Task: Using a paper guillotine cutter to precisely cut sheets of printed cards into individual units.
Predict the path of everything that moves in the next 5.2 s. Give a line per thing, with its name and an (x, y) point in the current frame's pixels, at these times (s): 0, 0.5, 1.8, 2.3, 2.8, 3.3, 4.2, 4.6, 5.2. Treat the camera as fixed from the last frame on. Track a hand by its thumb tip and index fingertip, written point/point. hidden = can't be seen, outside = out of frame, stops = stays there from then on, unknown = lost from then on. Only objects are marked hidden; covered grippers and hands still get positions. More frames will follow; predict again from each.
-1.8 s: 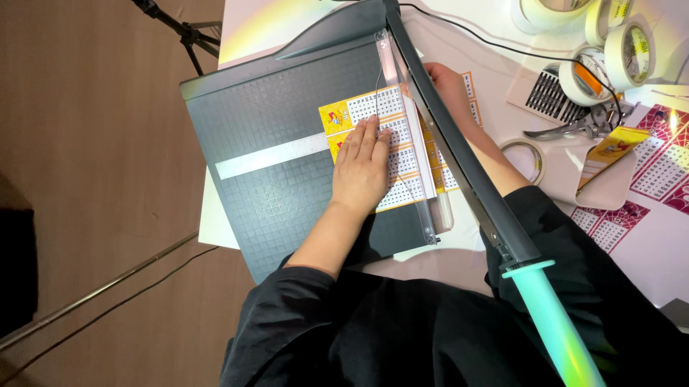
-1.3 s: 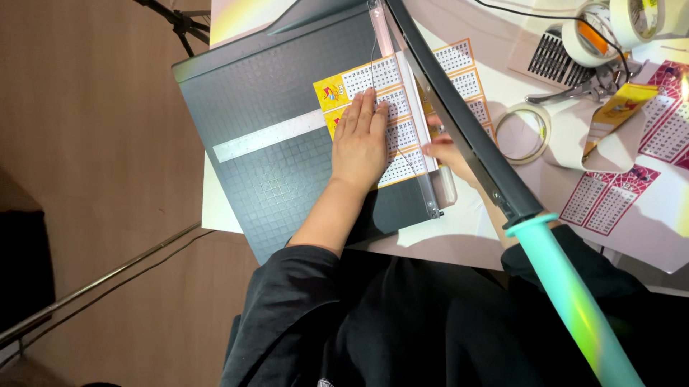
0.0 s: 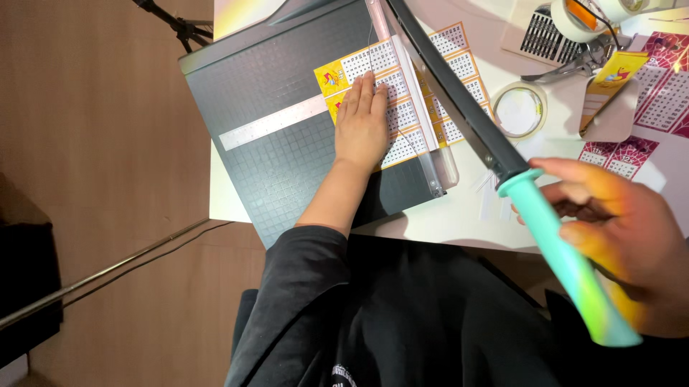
guillotine blade arm with teal handle: (497, 153) (459, 158) (503, 142) stops
yellow printed card sheet: (376, 108) (379, 107) (373, 114) (384, 129) (384, 122) stops
left hand: (381, 113)/(382, 87) (381, 111)/(383, 87) (386, 125)/(379, 85) (371, 134)/(379, 111) (384, 116)/(387, 108) (384, 116)/(385, 107) (384, 117)/(386, 108) (385, 118)/(387, 107) (384, 124)/(387, 107)
right hand: (564, 226)/(533, 162) (499, 240)/(495, 194) (609, 231)/(563, 162) (431, 120)/(433, 109) (422, 88)/(422, 65) (445, 95)/(446, 70) (435, 80)/(439, 46) (421, 66)/(426, 28) (422, 130)/(419, 119)

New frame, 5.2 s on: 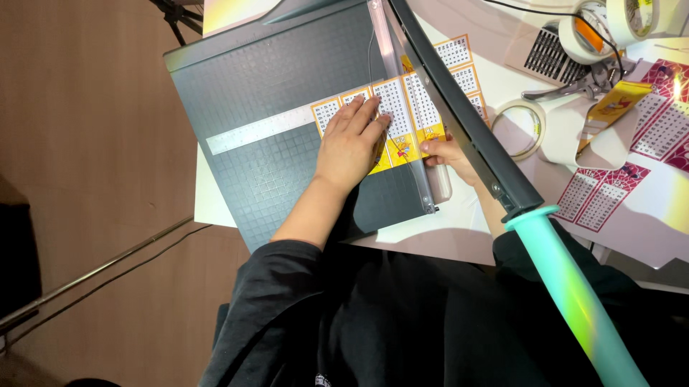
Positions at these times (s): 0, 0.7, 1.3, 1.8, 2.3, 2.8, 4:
guillotine blade arm with teal handle: (506, 183) (479, 182) (448, 171) (443, 170) (437, 164) (493, 184) (493, 184)
right hand: (419, 144)/(416, 129) (527, 279)/(518, 210) (482, 264)/(480, 221) (472, 262)/(472, 222) (461, 252)/(463, 218) (477, 110)/(475, 96) (400, 101)/(414, 81)

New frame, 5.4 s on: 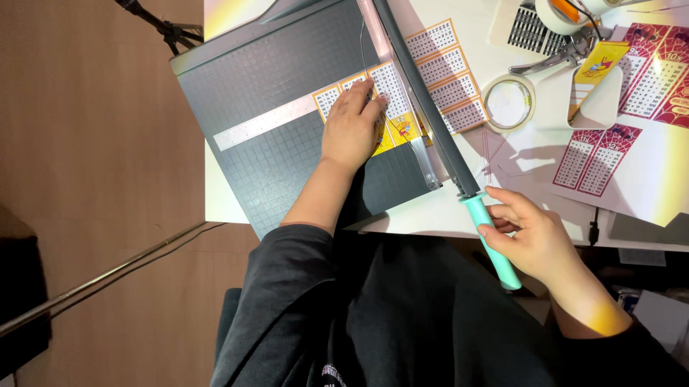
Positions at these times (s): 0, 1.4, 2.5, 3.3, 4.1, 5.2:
guillotine blade arm with teal handle: (449, 148) (489, 147) stops
yellow printed card sheet: (368, 114) (368, 114) (390, 106) stops
left hand: (380, 113)/(381, 99) (355, 118)/(360, 86) (375, 106)/(375, 86) stops
right hand: (483, 233)/(487, 191) (490, 106)/(489, 100) (405, 64)/(403, 53) (397, 63)/(398, 59) (393, 61)/(397, 60) (405, 54)/(400, 57)

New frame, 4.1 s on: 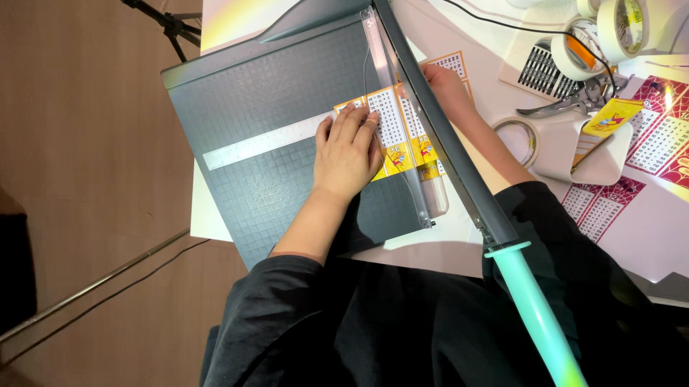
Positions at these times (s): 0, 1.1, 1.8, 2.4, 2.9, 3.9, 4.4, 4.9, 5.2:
guillotine blade arm with teal handle: (484, 209) (484, 209) (484, 209) (484, 209) (484, 209) (484, 209) (476, 201) (448, 192) (444, 189)
right hand: (397, 88)/(402, 86) (410, 82)/(405, 83) (415, 84)/(410, 75) (411, 83)/(406, 78) (416, 151)/(421, 126) (411, 153)/(422, 137) (520, 283)/(514, 228) (473, 271)/(475, 234) (469, 269)/(472, 233)

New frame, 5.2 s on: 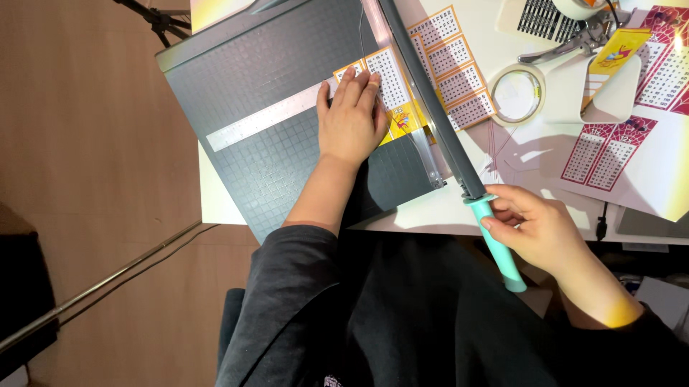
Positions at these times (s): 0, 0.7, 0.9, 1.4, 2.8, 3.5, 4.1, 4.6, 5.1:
guillotine blade arm with teal handle: (453, 148) (451, 150) (499, 148) (498, 154) (498, 154) (498, 154) (498, 154) (473, 151) (452, 148)
right hand: (486, 226)/(485, 190) (486, 224)/(484, 192) (578, 192)/(559, 160) (401, 58)/(402, 42) (392, 48)/(402, 43) (391, 49)/(405, 45) (420, 116)/(422, 106) (521, 223)/(514, 189) (488, 224)/(485, 195)

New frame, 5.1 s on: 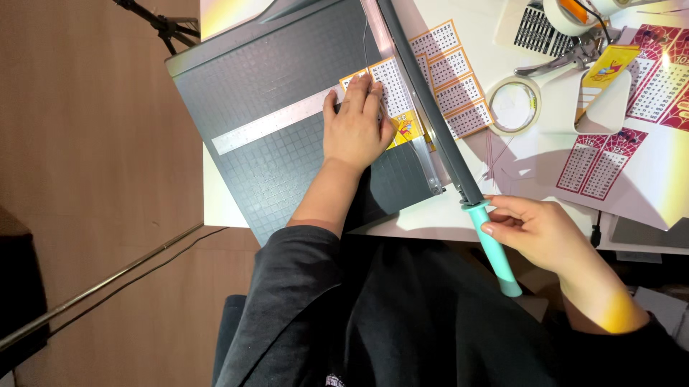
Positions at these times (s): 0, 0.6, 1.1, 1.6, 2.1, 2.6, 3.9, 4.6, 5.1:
guillotine blade arm with teal handle: (452, 156) (452, 155) (495, 156) stops
yellow printed card sheet: (381, 108) (381, 108) (385, 105) (395, 109) (404, 102) stops
left hand: (385, 118)/(377, 86) (383, 118)/(377, 86) (378, 119)/(374, 91) (385, 125)/(381, 85) (386, 119)/(387, 93) (386, 121)/(388, 94) stops
right hand: (488, 230)/(484, 202) (493, 228)/(488, 191) (559, 121)/(547, 115) (408, 74)/(413, 54) (402, 66)/(405, 41) (403, 58)/(402, 40) (401, 62)/(399, 42) (413, 126)/(416, 96) (421, 110)/(423, 85)

